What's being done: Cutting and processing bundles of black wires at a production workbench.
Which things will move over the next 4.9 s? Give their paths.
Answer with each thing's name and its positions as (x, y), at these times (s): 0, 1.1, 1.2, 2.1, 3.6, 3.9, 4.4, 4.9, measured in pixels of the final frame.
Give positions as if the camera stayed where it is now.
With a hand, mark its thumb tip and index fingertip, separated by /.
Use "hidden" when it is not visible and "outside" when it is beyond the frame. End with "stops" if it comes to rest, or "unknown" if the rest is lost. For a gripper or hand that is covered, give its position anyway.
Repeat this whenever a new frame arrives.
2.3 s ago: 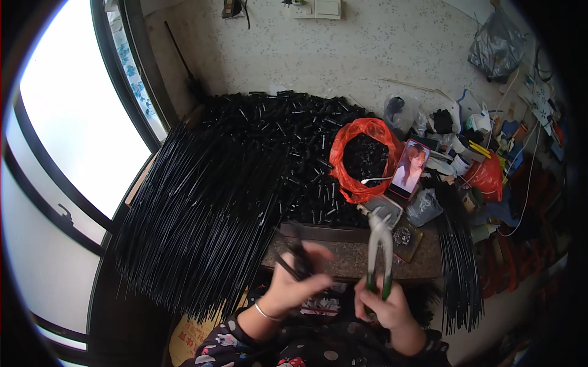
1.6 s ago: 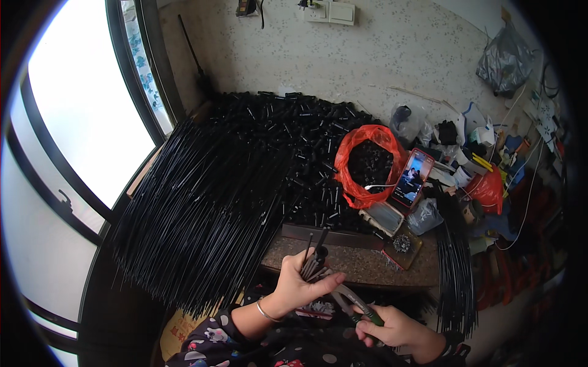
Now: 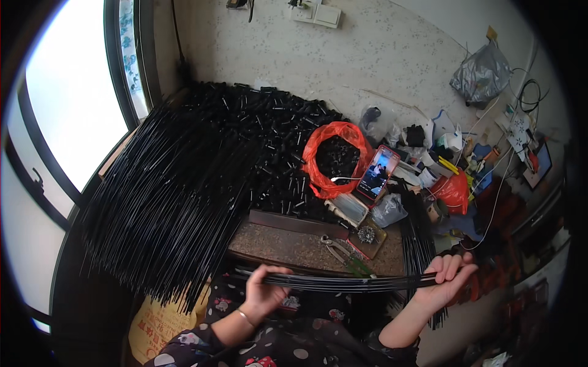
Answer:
bundle of black wire ribs: (349, 283) (361, 247) (362, 245) (356, 256) (300, 275) (312, 271) (331, 265) (310, 272)
small black plastic cap: hidden hidden hidden hidden (312, 258) (323, 256) (340, 252) (322, 265)
left hand: (262, 265)/(275, 271) (346, 191)/(348, 181) (339, 178)/(343, 169) (324, 161)/(323, 161) (301, 254)/(307, 253) (306, 271)/(311, 267) (329, 259)/(326, 254) (328, 274)/(321, 257)
right hand: (474, 277)/(461, 254) (374, 241)/(370, 239) (374, 241)/(370, 238) (368, 248)/(365, 239) (319, 270)/(325, 261) (322, 277)/(322, 261) (338, 260)/(341, 244) (330, 270)/(328, 261)

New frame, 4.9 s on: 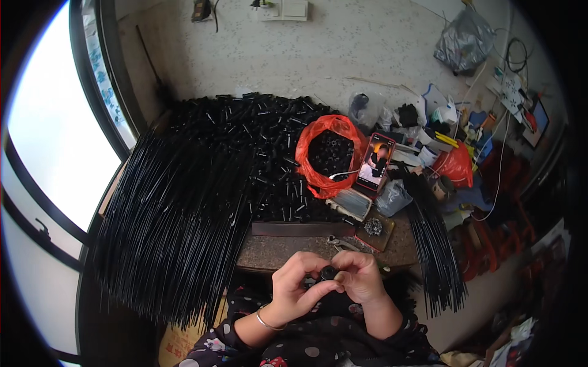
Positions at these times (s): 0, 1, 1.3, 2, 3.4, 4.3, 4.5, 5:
green-handled cutting pincers: (350, 246) (350, 246) (350, 246) (335, 284) (320, 300) (333, 291) (329, 294) (371, 226)
bundle of black wire ribs: (317, 283) (304, 292) (319, 311) (279, 268) (281, 271) (303, 269) (307, 265) (301, 260)
small black plastic cap: (328, 273) (306, 269) (315, 298) hidden (277, 260) (297, 259) (303, 257) (297, 254)
left hand: (335, 282)/(325, 266) (302, 274)/(314, 274) (318, 299)/(319, 289) (273, 235)/(296, 227) (318, 287)/(300, 231) (329, 266)/(323, 238) (332, 262)/(326, 244) (324, 255)/(313, 236)
right hand: (336, 277)/(334, 268) (317, 284)/(335, 260) (335, 301)/(340, 299) (348, 306)/(354, 298) (338, 315)/(335, 302) (344, 313)/(327, 296) (327, 319)/(322, 317) (376, 235)/(378, 227)

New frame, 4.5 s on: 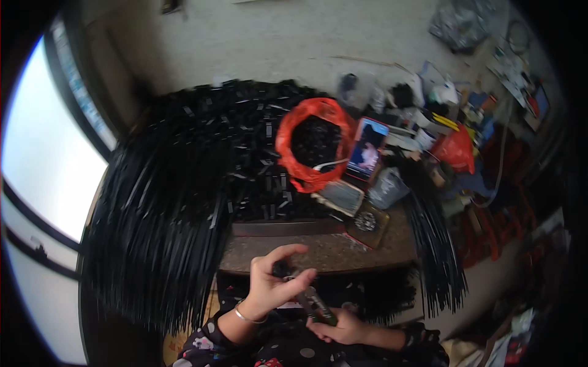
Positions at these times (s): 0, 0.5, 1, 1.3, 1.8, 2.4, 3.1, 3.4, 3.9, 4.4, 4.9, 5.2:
green-handled cutting pincers: (313, 303) (363, 220) (380, 216) (384, 242) (381, 258) (311, 304) (313, 298) (305, 296) (329, 253) (332, 257) stops
bundle of black wire ribs: (284, 277) (278, 271) (284, 278) (316, 286) (301, 302) (266, 288) (270, 281) (257, 284) (236, 287) (238, 275) (451, 230) hidden
small black plastic cap: (279, 269) (274, 264) (282, 271) (314, 277) (299, 293) (260, 278) (265, 274) (252, 276) (233, 279) (145, 225) hidden hidden
left hand: (312, 275)/(305, 253) (303, 265)/(292, 242) (315, 271)/(311, 252) (346, 284)/(329, 244) (337, 299)/(311, 253) (302, 298)/(289, 263) (298, 279)/(286, 265) (288, 280)/(275, 258) (261, 273)/(262, 256) (161, 220)/(191, 190) (275, 233)/(266, 218) (274, 232)/(266, 216)
right hand: (313, 328)/(309, 324) (369, 230)/(371, 221) (368, 224)/(373, 219) (337, 280)/(348, 263) (318, 300)/(332, 279) (320, 328)/(310, 312) (324, 323)/(319, 302) (311, 320)/(309, 294) (335, 270)/(345, 255) (329, 303)/(334, 270) (450, 238)/(458, 225) (378, 233)/(384, 217)

